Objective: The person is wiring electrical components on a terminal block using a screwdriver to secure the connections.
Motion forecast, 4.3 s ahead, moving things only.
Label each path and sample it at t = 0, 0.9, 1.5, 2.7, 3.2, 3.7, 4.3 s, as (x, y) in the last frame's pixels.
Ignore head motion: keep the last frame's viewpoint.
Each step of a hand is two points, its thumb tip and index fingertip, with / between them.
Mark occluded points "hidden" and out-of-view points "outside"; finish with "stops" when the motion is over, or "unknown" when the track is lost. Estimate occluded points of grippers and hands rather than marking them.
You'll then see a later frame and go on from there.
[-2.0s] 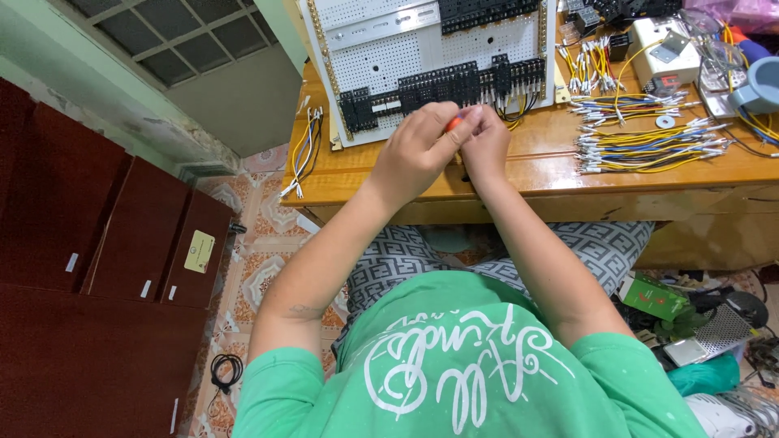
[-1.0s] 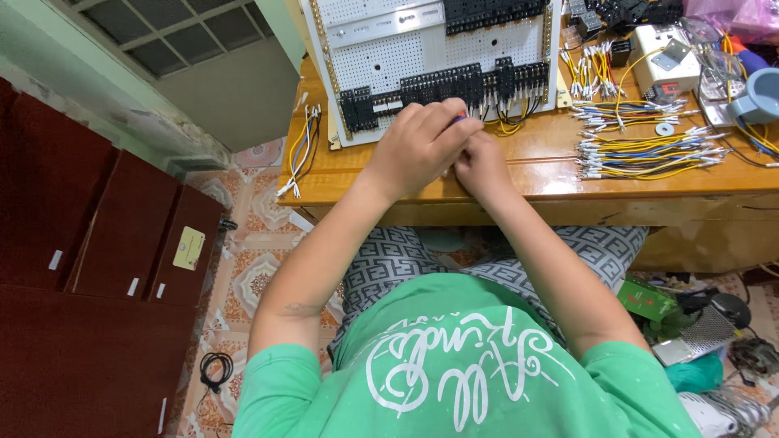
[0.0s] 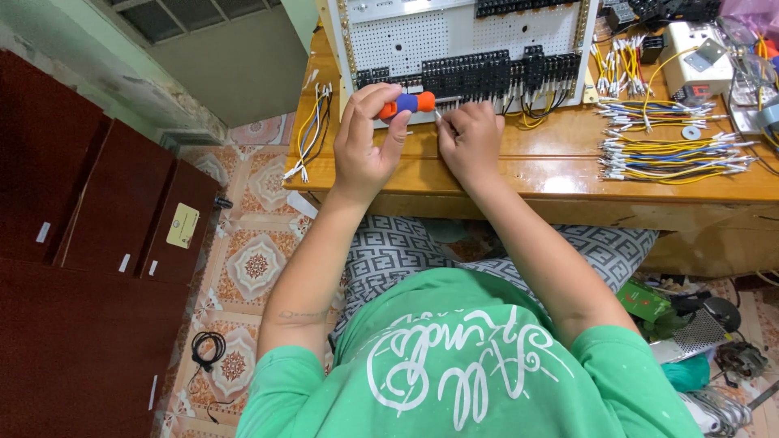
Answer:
orange and blue screwdriver: (422, 102) (431, 106) (419, 106) (443, 107) (448, 118) (448, 120) hidden
left hand: (404, 111)/(397, 87) (415, 118)/(408, 96) (409, 115)/(403, 95) (451, 135)/(457, 121) (460, 121)/(453, 94) (452, 122)/(456, 68) (439, 107)/(451, 66)

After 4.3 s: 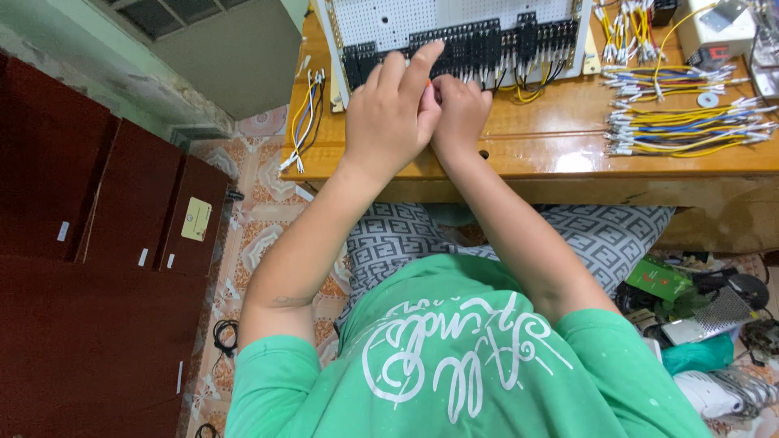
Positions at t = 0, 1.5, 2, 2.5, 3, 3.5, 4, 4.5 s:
orange and blue screwdriver: hidden hidden (409, 90) (282, 61) (319, 57) (333, 65) (315, 66) (318, 69)
white perforated panel with terminal blocks: (452, 12) (452, 12) (452, 12) (448, 10) (448, 5) (465, 17) stops
black wire with white ferrules: hidden hidden hidden hidden hidden hidden (672, 111) (667, 74)
left hand: (426, 89)/(434, 45) (445, 89)/(433, 43) (420, 71)/(419, 57) (303, 72)/(297, 54) (334, 70)/(338, 63) (348, 79)/(350, 69) (334, 76)/(335, 68) (336, 77)/(339, 71)
right hand: (430, 88)/(432, 96) (430, 84)/(432, 97) (423, 93)/(435, 95) (477, 70)/(475, 72) (565, 8)/outside (607, 29)/(609, 24) (648, 111)/(638, 109) (662, 59)/(661, 58)

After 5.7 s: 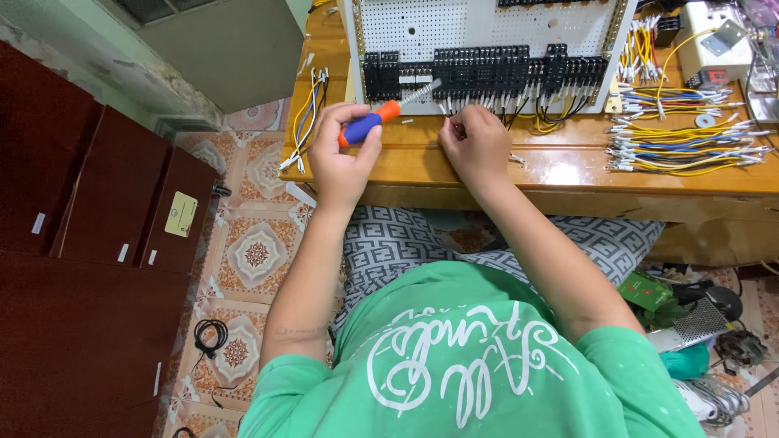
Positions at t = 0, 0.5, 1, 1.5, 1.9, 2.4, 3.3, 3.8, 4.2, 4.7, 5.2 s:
orange and blue screwdriver: (387, 112) (414, 109) (428, 104) (429, 102) (429, 103) (426, 98) (432, 100) (429, 98) (429, 100) stops
left hand: (374, 124)/(362, 110) (413, 120)/(413, 105) (424, 126)/(449, 108) (443, 104)/(430, 82) (445, 108)/(433, 56) (428, 103)/(424, 48) (452, 103)/(435, 48) (430, 108)/(437, 35) (457, 115)/(433, 105) (438, 98)/(426, 95) (441, 107)/(433, 47)

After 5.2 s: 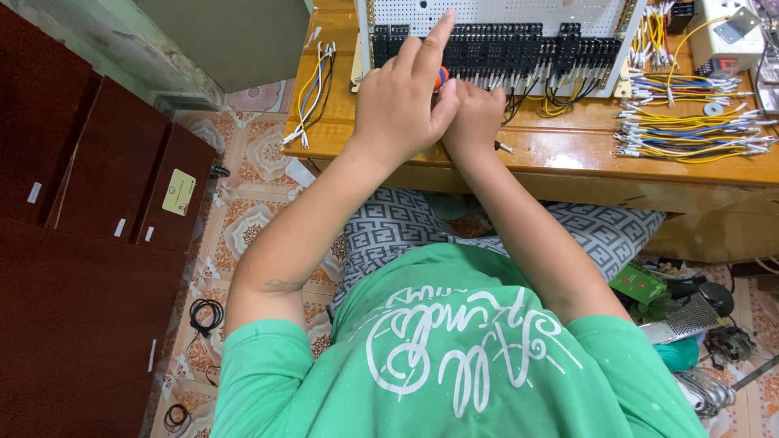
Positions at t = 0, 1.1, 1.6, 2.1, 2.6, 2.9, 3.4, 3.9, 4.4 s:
left hand: (454, 81)/(449, 15) (443, 83)/(482, 34) (454, 88)/(485, 48) (438, 81)/(478, 36) (460, 86)/(468, 19) (442, 88)/(484, 44) (435, 98)/(483, 51) (443, 99)/(471, 47) (434, 91)/(461, 55)

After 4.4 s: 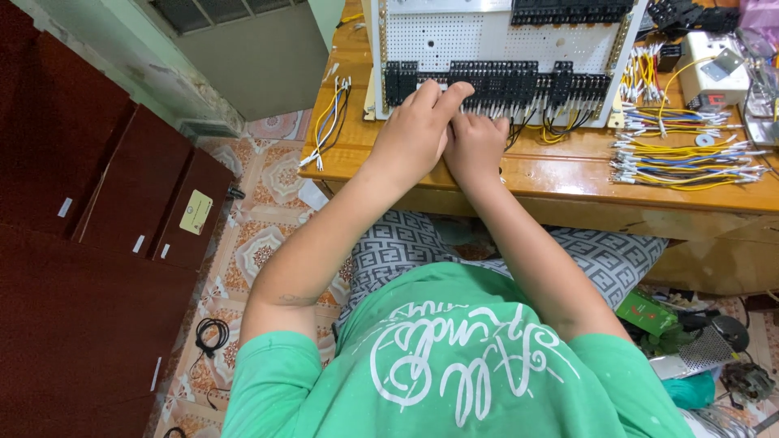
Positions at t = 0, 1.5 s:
left hand: (442, 122)/(466, 90) (486, 109)/(501, 92)
right hand: (455, 117)/(454, 136) (502, 118)/(508, 112)

